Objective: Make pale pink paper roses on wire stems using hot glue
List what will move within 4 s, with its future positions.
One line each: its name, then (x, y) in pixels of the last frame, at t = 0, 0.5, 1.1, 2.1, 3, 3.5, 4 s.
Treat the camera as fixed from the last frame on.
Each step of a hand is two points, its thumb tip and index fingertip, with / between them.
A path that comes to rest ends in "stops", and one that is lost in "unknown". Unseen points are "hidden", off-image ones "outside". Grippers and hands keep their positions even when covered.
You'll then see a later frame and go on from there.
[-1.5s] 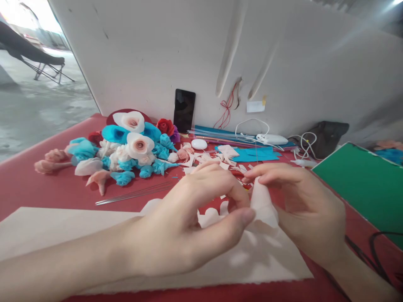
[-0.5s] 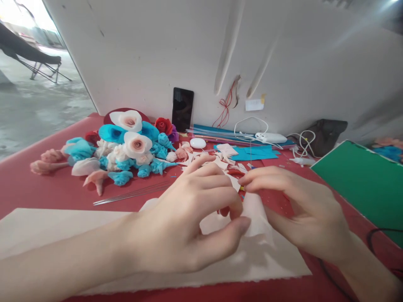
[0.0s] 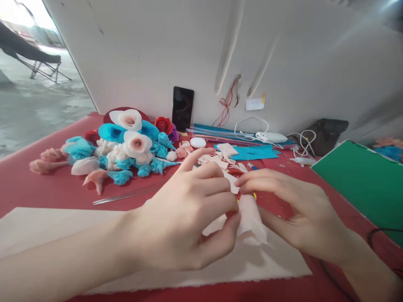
pale pink paper rose on wire stem: (251, 221) (247, 216) (254, 214) (264, 212) (255, 195) (258, 194) (258, 183)
left hand: (234, 214)/(224, 228) (229, 209)/(224, 223) (229, 204)/(233, 220) (254, 205)/(242, 223) (240, 187)/(241, 209) (231, 193)/(245, 206) (239, 196)/(239, 210)
right hand: (250, 201)/(242, 196) (252, 199)/(243, 192) (244, 199)/(242, 186) (237, 204)/(243, 189) (234, 207)/(244, 196) (235, 206)/(245, 199) (232, 199)/(241, 192)

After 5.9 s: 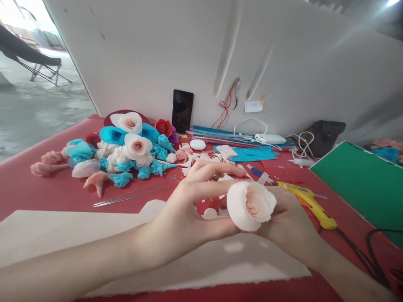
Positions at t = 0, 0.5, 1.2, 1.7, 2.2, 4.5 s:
pale pink paper rose on wire stem: (250, 206) (239, 189) (229, 179) (229, 185) (215, 211) (312, 185)
pale pink paper petal: (152, 208) (152, 208) hidden hidden (159, 213) (270, 168)
left hand: (251, 221)/(251, 212) (243, 212)/(248, 213) (234, 196)/(233, 196) (162, 205)/(179, 203) (149, 212)/(155, 219) (236, 175)/(247, 195)
right hand: (228, 217)/(234, 221) (226, 212)/(230, 220) (225, 200)/(223, 205) (233, 197)/(234, 220) (216, 223)/(212, 234) (280, 200)/(278, 195)

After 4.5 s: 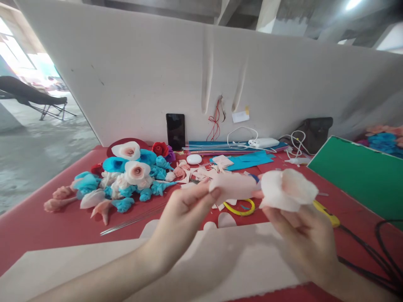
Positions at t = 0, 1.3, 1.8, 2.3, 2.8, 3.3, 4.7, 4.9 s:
pale pink paper rose on wire stem: (286, 190) (247, 214) (237, 196) (242, 208) (238, 206) (235, 203) (238, 198) (238, 198)
pale pink paper petal: (234, 185) (240, 190) (234, 180) (241, 183) (239, 180) (242, 181) (251, 216) (253, 215)
left hand: (221, 190)/(234, 206) (242, 219)/(237, 244) (246, 213)/(245, 224) (245, 230)/(244, 235) (241, 231)/(242, 227) (247, 223)/(244, 223) (249, 222)/(249, 219) (249, 223)/(248, 219)
right hand: (264, 207)/(260, 203) (237, 232)/(223, 223) (234, 221)/(226, 200) (232, 234)/(230, 242) (231, 234)/(229, 243) (236, 229)/(231, 233) (244, 228)/(250, 244) (237, 230)/(248, 241)

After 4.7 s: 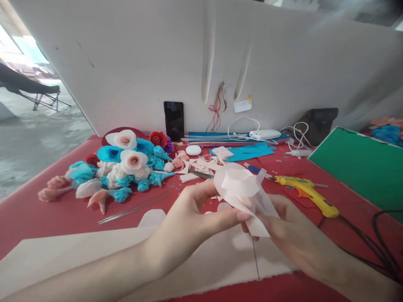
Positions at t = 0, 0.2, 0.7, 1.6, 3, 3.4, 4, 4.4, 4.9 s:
pale pink paper rose on wire stem: (240, 188) (239, 188) (240, 195) (259, 205) (264, 232) (263, 248) (243, 239) (238, 203) (224, 202)
pale pink paper petal: (258, 206) (258, 204) (252, 188) (239, 187) (245, 197) (246, 208) (253, 208) (268, 214) (255, 207)
left hand: (251, 212)/(251, 209) (252, 213)/(250, 209) (249, 212)/(246, 202) (230, 191)/(240, 227) (224, 186)/(248, 257) (212, 182)/(223, 222) (208, 182)/(223, 214) (249, 232)/(256, 217) (246, 215)/(230, 176)
right hand: (245, 218)/(251, 234) (237, 220)/(249, 230) (235, 221)/(237, 223) (242, 227)/(235, 218) (248, 228)/(246, 217) (246, 237)/(245, 227) (243, 257)/(250, 249) (241, 239)/(238, 235) (242, 228)/(242, 234)

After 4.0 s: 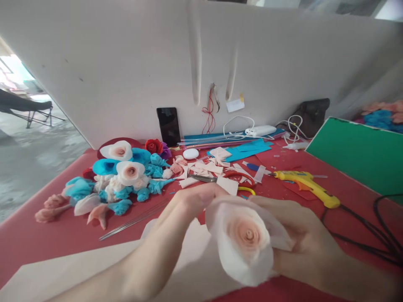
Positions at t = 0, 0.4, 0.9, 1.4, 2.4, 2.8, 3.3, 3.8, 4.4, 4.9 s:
pale pink paper rose on wire stem: (244, 243) (237, 206) (223, 206) (230, 208) (229, 220) (229, 222) (230, 227) (236, 228) (242, 230) (238, 230)
pale pink paper petal: (252, 210) (267, 215) (254, 209) (248, 205) (247, 220) (247, 222) (246, 217) (254, 221) (258, 218) (257, 215)
left hand: (204, 188)/(222, 219) (250, 236)/(256, 220) (246, 218)/(227, 179) (242, 228)/(227, 164) (228, 228)/(246, 213) (234, 227)/(250, 209) (237, 230)/(246, 211) (232, 232)/(253, 227) (229, 224)/(247, 230) (229, 227)/(245, 232)
right hand: (247, 261)/(253, 252) (243, 243)/(240, 239) (243, 231)/(244, 237) (244, 215)/(253, 223) (249, 229)/(249, 232) (253, 228)/(262, 236) (253, 218)/(259, 234) (257, 212)/(272, 235) (249, 233)/(248, 234) (253, 236)/(253, 241)

